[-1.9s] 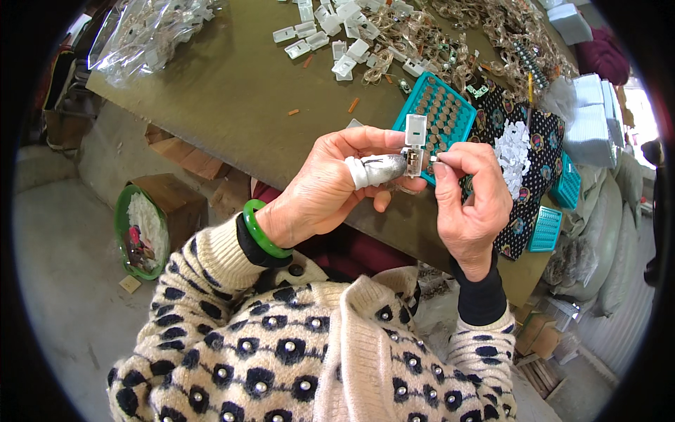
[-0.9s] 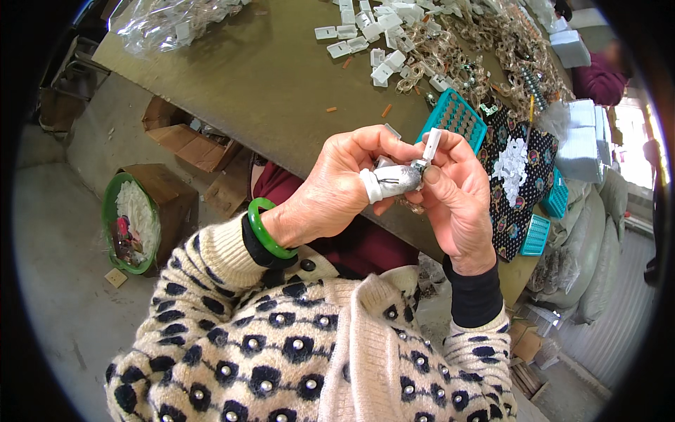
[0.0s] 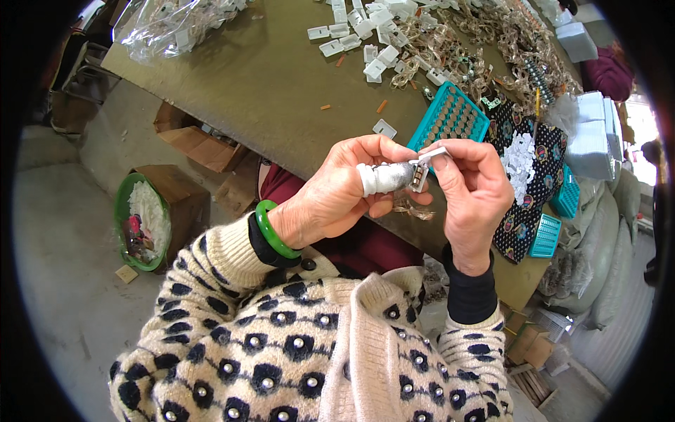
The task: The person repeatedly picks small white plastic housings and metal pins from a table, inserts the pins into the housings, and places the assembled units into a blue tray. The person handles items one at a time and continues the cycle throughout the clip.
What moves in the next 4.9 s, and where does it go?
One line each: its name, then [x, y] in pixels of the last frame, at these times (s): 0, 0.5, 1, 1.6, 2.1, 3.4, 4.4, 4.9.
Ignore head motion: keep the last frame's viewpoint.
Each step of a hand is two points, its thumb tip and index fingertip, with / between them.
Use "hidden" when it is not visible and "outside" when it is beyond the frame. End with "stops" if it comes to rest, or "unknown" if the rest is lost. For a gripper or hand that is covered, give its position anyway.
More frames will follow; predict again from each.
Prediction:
white hinged plastic housing with wire: [423, 168] [424, 168] [409, 175] [397, 178] [406, 175] [410, 183] [412, 185] [417, 185]
small white plastic tab: hidden hidden hidden hidden hidden [432, 186] [418, 177] [428, 188]
left hand: [402, 163]/[411, 157] [408, 176]/[409, 163] [387, 160]/[396, 159] [382, 167]/[380, 169] [383, 167]/[399, 155] [390, 168]/[408, 160] [399, 172]/[412, 168] [410, 173]/[416, 169]
right hand: [438, 157]/[446, 147] [430, 159]/[440, 155] [397, 188]/[407, 158] [389, 177]/[400, 153] [496, 177]/[502, 169] [437, 185]/[436, 177] [424, 186]/[429, 177] [439, 189]/[443, 184]

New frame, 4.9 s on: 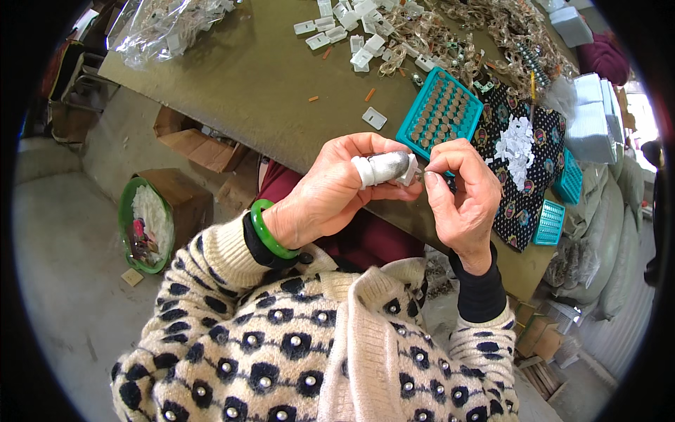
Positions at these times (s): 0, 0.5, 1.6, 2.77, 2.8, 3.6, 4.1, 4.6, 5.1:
white hinged plastic housing with wire: [408, 170] [389, 151] [331, 108] [338, 141] [338, 141] [348, 181] hidden hidden hidden
small circuit board with coiled wire: hidden hidden [388, 96] [400, 138] [399, 138] [389, 147] [399, 146] [417, 144] [395, 107]
left hand: [400, 158]/[407, 155] [372, 134]/[388, 136] [372, 102]/[375, 91] [382, 149]/[382, 136] [383, 149]/[382, 137] [350, 131]/[366, 154] [383, 123]/[384, 126] [371, 49]/[361, 36] [370, 104]/[385, 73]
right hand: [432, 174]/[435, 168] [419, 132]/[421, 134] [400, 103]/[409, 91] [404, 145]/[403, 137] [403, 146]/[401, 137] [399, 158]/[397, 156] [403, 156]/[411, 147] [424, 149]/[421, 143] [401, 118]/[405, 107]

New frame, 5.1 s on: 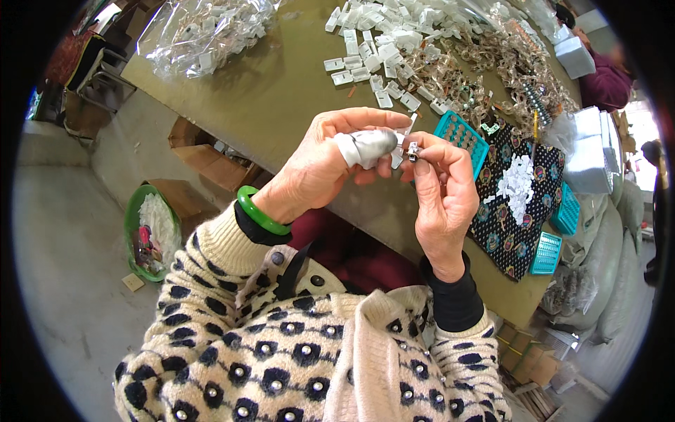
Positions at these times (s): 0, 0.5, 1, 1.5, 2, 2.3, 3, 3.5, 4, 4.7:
white hinged plastic housing with wire: hidden [347, 162] [348, 169] [354, 166] [377, 191] [369, 189] [351, 184] [348, 186] [372, 191] [386, 187]
white hinged plastic housing: [402, 142] [391, 153] [394, 161] [395, 155] [395, 158] [389, 152] [399, 168] [396, 175] [403, 191] [428, 184]
small circuit board with coiled wire: [413, 152] [408, 165] [397, 174] [403, 168] [404, 168] [398, 166] [395, 180] [395, 189] [401, 204] [423, 197]
left hand: [392, 147]/[406, 119] [367, 157]/[386, 144] [380, 185]/[385, 157] [393, 177]/[388, 160] [387, 159]/[396, 158] [384, 161]/[388, 143] [389, 184]/[392, 168] [385, 191]/[389, 169] [402, 201]/[396, 190] [415, 194]/[420, 175]
right hand: [418, 162]/[422, 152] [412, 178]/[417, 171] [406, 182]/[405, 178] [411, 191]/[410, 178] [411, 185]/[422, 178] [410, 184]/[412, 173] [400, 187]/[398, 175] [422, 189]/[419, 185] [462, 199]/[467, 192] [463, 187]/[462, 183]

